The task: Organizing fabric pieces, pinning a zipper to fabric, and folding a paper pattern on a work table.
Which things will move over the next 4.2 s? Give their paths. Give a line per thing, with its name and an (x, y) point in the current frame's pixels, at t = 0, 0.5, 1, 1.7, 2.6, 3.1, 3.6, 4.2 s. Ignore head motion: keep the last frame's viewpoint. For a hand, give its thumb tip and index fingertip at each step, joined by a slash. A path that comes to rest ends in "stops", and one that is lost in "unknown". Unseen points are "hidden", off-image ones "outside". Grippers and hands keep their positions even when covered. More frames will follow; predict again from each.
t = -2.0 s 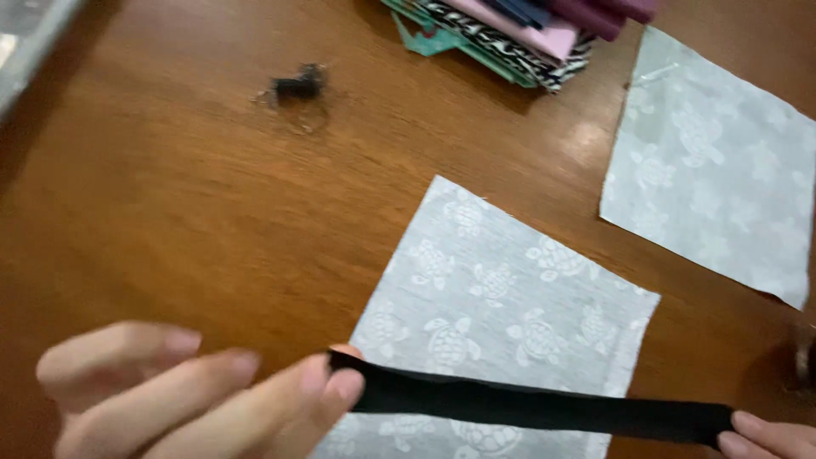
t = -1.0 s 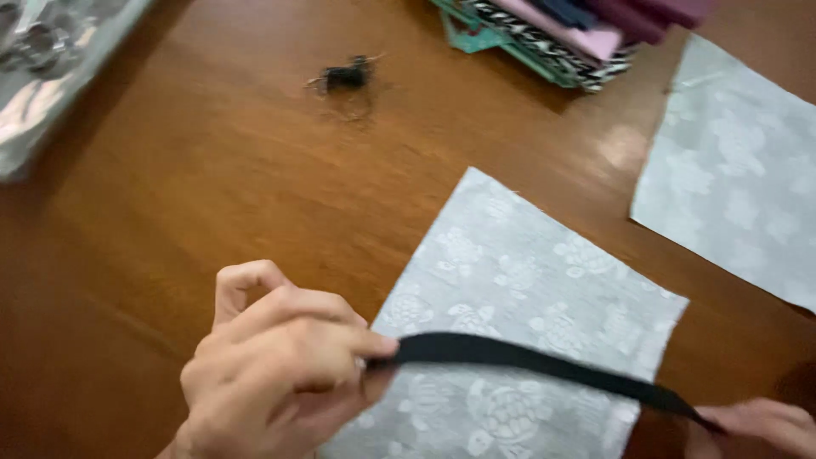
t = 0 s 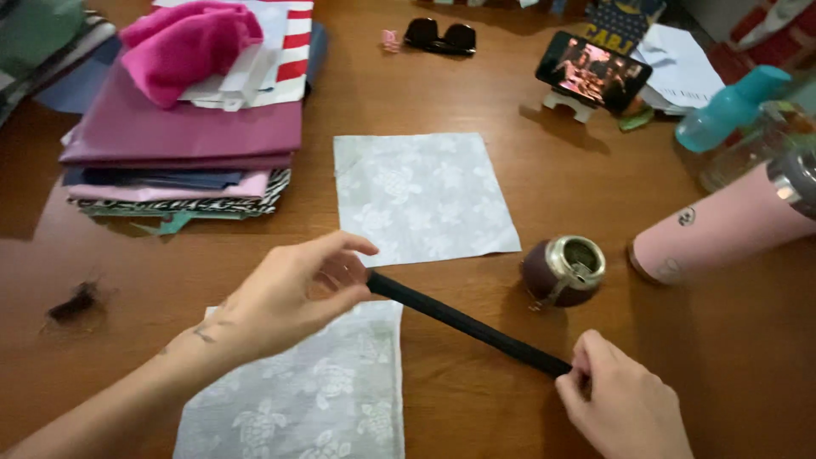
black zipper: (467, 324) (482, 328) (574, 335) (581, 332) stops
turtle-print fabric square: (300, 395) (347, 380) (376, 390) (323, 321) stops
turtle-print fabric square: (421, 198) (421, 198) (421, 198) (421, 198) (411, 207) (392, 275) (342, 397) (355, 428)
left hand: (364, 294)/(372, 269) (357, 390)/(403, 361) (376, 384)/(365, 332) (359, 155)/(376, 141) (409, 235)/(397, 230) (310, 319)/(320, 270) (278, 446)/(284, 405) outside/(246, 420)
right hand: (568, 377)/(586, 378) (510, 355)/(534, 355) (589, 344)/(592, 344) (538, 355)/(538, 348) (571, 350)/(568, 351) (492, 386)/(487, 319) (459, 376)/(467, 320) (445, 371)/(450, 354)

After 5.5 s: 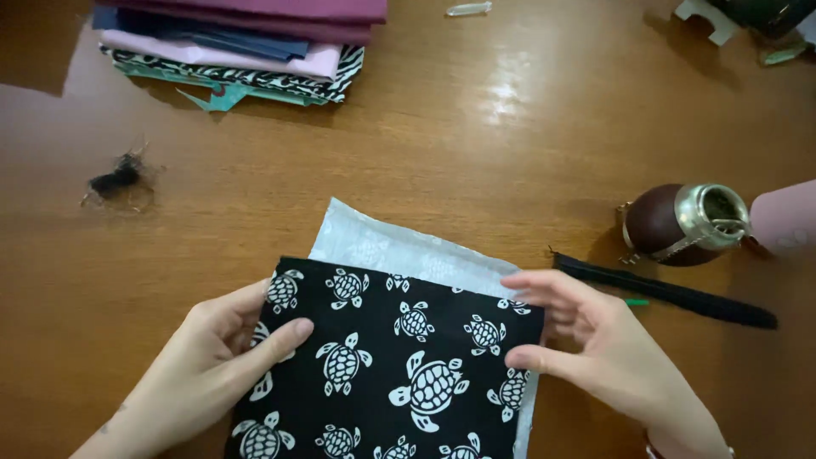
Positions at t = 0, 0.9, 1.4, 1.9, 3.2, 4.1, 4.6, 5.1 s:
turtle-print fabric square: (389, 382) (406, 379) (404, 377) (409, 369) (406, 359) (401, 359) (396, 358) (408, 330)
left hand: (309, 328)/(332, 306) (352, 351)/(360, 325) (372, 414)/(385, 295) (351, 254)/(363, 241) (358, 256)/(351, 239) (330, 255)/(328, 244) (325, 241)/(318, 200) (400, 368)/(439, 281)
right hand: (506, 363)/(500, 291) (511, 331)/(522, 299) (473, 349)/(496, 263) (515, 323)/(524, 319) (542, 321)/(548, 292) (547, 304)/(527, 298) (554, 302)/(562, 277) (436, 352)/(436, 298)

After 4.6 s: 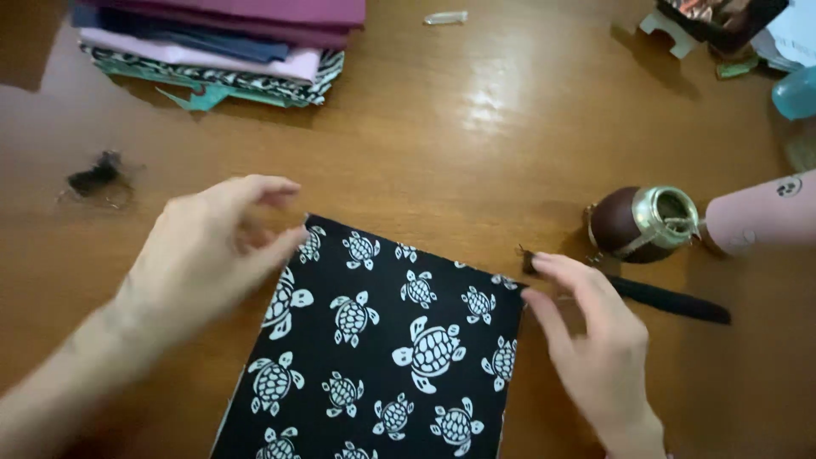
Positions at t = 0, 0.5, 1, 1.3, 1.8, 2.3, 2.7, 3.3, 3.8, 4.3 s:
turtle-print fabric square: (376, 354) (388, 327) (390, 311) (374, 292) (384, 287) stops
clump of black thread: (96, 176) (96, 176) (96, 176) (96, 176) (96, 176) (84, 181) (120, 234) (145, 246) (172, 258) (234, 345)
left hand: (307, 239)/(300, 200) (380, 363)/(417, 278) (377, 301)/(412, 266) (385, 335)/(386, 223) (146, 327)/(143, 284) outside outside outside (4, 360)/outside (229, 341)/(265, 285)
right hand: (526, 298)/(532, 273) (415, 347)/(415, 295) (431, 326)/(417, 293) (505, 316)/(505, 304) (381, 301)/(344, 281) (152, 199)/(58, 207) (160, 276)/(121, 240) (154, 369)/(146, 371) (182, 263)/(162, 243) (255, 362)/(218, 340)

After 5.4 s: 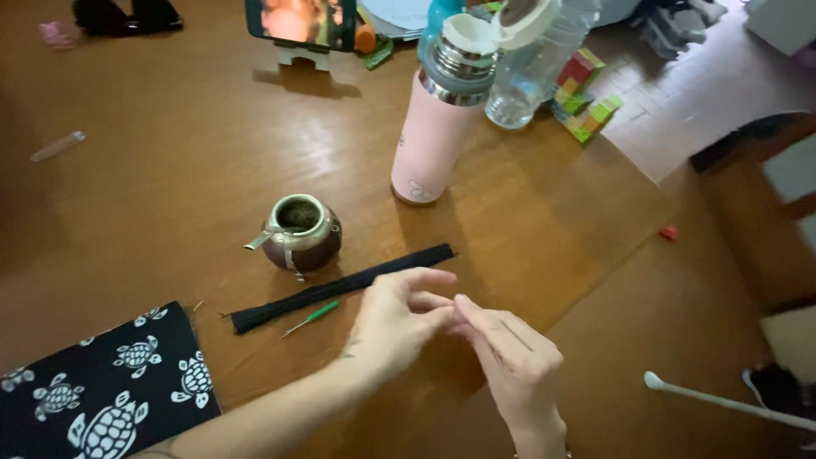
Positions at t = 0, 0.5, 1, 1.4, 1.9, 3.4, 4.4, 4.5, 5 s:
black zipper: (344, 286) (344, 286) (344, 286) (344, 286) (344, 286) outside outside outside outside
turtle-print fabric square: (96, 405) (96, 405) (96, 405) (96, 405) outside outside outside outside outside
left hand: (461, 312)/(457, 281) (457, 334)/(463, 308) (270, 450)/(287, 444) (94, 416)/(102, 382) (62, 426)/(47, 402) outside outside outside outside
right hand: (460, 315)/(462, 300) (534, 269)/(515, 268) (517, 249)/(526, 247) (548, 237)/(540, 227) (454, 234)/(452, 233) outside outside outside (59, 403)/(92, 315)

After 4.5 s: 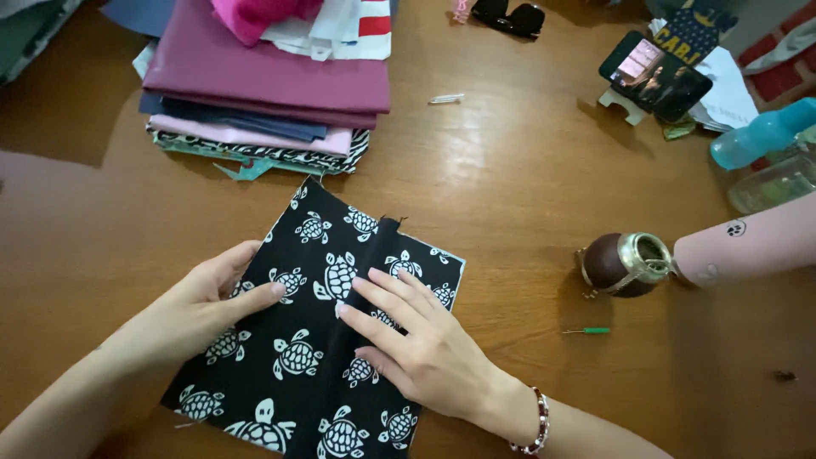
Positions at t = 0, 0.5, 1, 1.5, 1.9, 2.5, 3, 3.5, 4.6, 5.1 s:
black zipper: (345, 338) (346, 336) (324, 326) outside outside outside stops
turtle-print fabric square: (319, 329) (320, 330) (306, 318) outside outside outside outside stops
left hand: (283, 285)/(306, 261) (287, 290)/(304, 258) (230, 297)/(243, 261) outside outside outside outside outside outside outside
right hand: (357, 351)/(343, 312) (430, 290)/(453, 239) (407, 271)/(395, 248) outside outside outside outside outside (22, 70)/outside (9, 76)/outside

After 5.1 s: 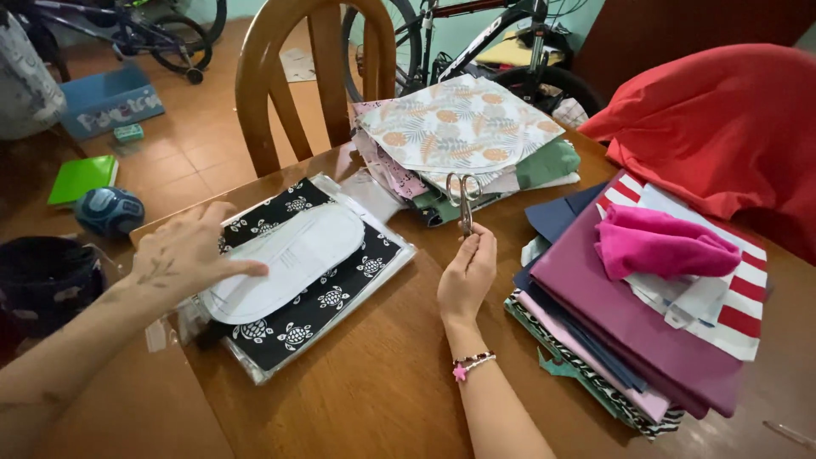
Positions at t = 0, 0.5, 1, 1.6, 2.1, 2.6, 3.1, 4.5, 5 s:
metal scissors: (465, 208) (459, 211) (359, 236) (316, 276) (336, 272) (339, 270) (351, 270) hidden hidden
white oval paper pattern: (283, 261) (292, 253) (320, 247) stops
left hand: (268, 266)/(239, 217) (330, 293)/(328, 237) (327, 277)/(311, 210) (428, 169)/(432, 151) (415, 113)/(422, 115) (430, 94)/(440, 85) (392, 129)/(366, 111) unknown
right hand: (477, 236)/(463, 226) (474, 236)/(460, 227) (393, 252)/(383, 236) (352, 272)/(334, 264) (359, 265)/(360, 263) (366, 269)/(365, 261) (361, 264)/(366, 256) (353, 231)/(385, 218) (340, 260)/(380, 226)

